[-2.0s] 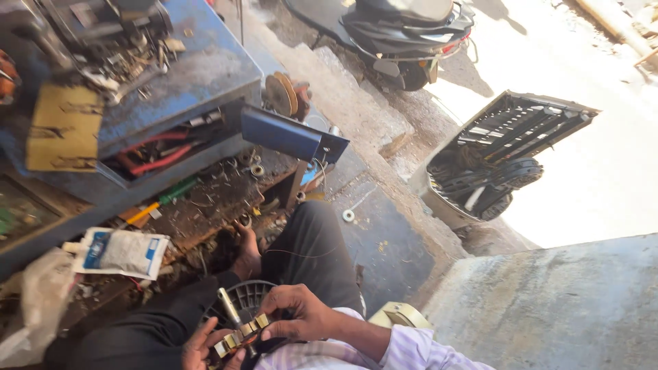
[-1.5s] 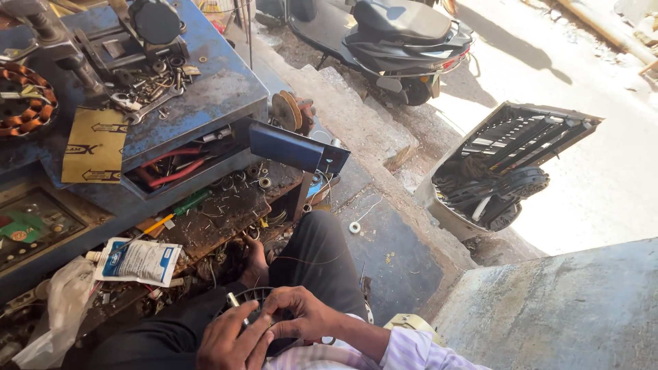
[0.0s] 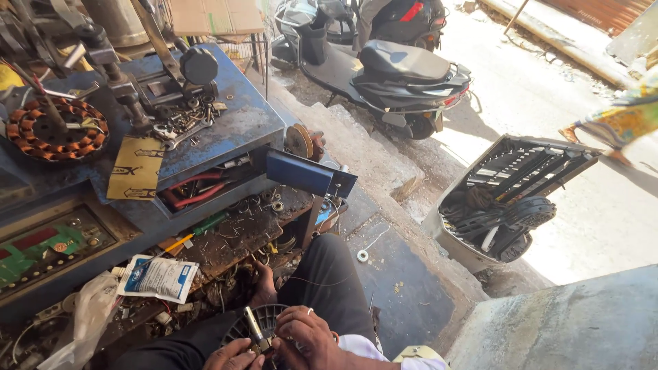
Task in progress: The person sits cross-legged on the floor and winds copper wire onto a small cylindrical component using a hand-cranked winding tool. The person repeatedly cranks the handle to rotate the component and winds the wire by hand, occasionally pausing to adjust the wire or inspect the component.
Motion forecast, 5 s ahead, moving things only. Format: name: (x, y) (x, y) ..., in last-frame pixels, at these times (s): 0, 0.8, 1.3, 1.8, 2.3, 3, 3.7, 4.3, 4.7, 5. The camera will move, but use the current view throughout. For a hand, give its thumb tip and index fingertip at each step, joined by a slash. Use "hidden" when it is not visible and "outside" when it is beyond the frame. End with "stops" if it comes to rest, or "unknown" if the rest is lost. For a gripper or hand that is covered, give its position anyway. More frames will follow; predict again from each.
left hand: (259, 358)/(250, 353) (261, 354)/(256, 347) (257, 361)/(251, 354) (254, 367)/(248, 364) outside/(249, 367) outside/(248, 368) outside/(247, 367) outside/(248, 368) (260, 360)/(252, 362) (259, 357)/(252, 361)
right hand: (273, 342)/(283, 339) (271, 361)/(275, 349) (275, 356)/(273, 348) (272, 353)/(271, 348) (273, 363)/(271, 351) (270, 363)/(274, 354) (270, 360)/(276, 351) (271, 361)/(275, 351) (271, 349)/(274, 342) (273, 345)/(274, 340)

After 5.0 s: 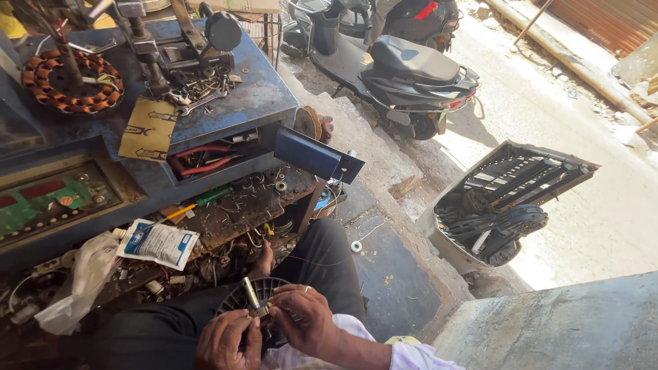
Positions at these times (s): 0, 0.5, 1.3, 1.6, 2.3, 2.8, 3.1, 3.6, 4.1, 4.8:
small motor stator with steel shaft: (259, 311) (260, 309) (259, 316) (258, 312) (264, 311) (265, 310) (262, 309) (261, 306) (232, 300) (245, 304)
thin copper wire: (314, 263) (312, 260) (308, 256) (306, 254) (315, 255) (318, 254) (317, 253) (317, 249) (290, 261) (249, 280)
left hand: (256, 321)/(249, 324) (263, 321)/(252, 323) (259, 329)/(248, 329) (257, 323)/(249, 325) (264, 324)/(255, 322) (256, 325)/(249, 322) (254, 324)/(247, 322) (251, 321)/(244, 318) (231, 311)/(225, 308) (250, 280)/(243, 277)
right hand: (273, 309)/(274, 305) (272, 323)/(274, 308) (277, 323)/(275, 314) (272, 320)/(277, 310) (279, 317)/(283, 308) (273, 316)/(277, 304) (274, 318)/(278, 304) (275, 315)/(278, 304) (261, 296)/(241, 284) (258, 283)/(261, 280)

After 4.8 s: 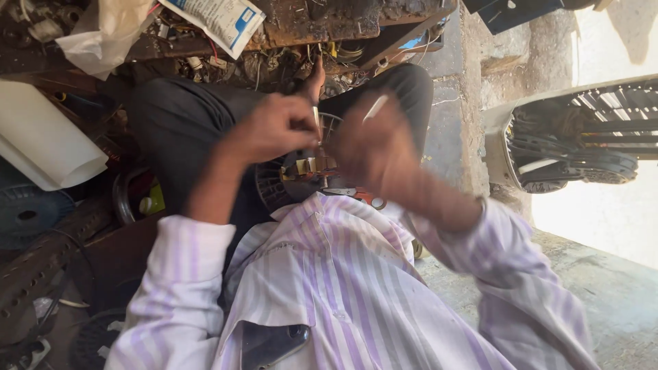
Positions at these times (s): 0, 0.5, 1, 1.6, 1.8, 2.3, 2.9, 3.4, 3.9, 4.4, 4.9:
small motor stator with steel shaft: (314, 164) (327, 175) (330, 157) (330, 163) (318, 177) (333, 171) (331, 175) (328, 181) (333, 181) (338, 173) (333, 186)
thin copper wire: (329, 142) hidden hidden hidden hidden (379, 147) (347, 138) hidden hidden hidden hidden
left hand: (330, 142)/(323, 135) (326, 149)/(319, 144) (323, 172)/(331, 162) (331, 179)/(334, 167) (327, 142)/(320, 135) (339, 176)/(338, 170) (334, 202)/(328, 197) (311, 163)/(308, 158) (334, 206)/(338, 193) (355, 202)/(362, 192) (322, 187)/(321, 173)
right hand: (336, 151)/(342, 149) (335, 127)/(338, 122) (354, 126)/(353, 122) (346, 132)/(346, 126) (330, 148)/(335, 136) (395, 135)/(410, 129) (355, 128)/(364, 120) (335, 221)/(342, 217) (353, 184)/(354, 177) (340, 165)/(340, 157) (333, 163)/(338, 160)

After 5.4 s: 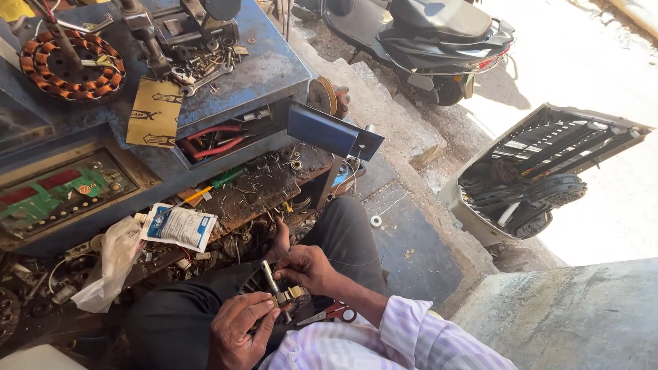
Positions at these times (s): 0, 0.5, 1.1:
left hand: (275, 311)/(269, 306) (276, 312)/(269, 307) (171, 241)/(151, 182)

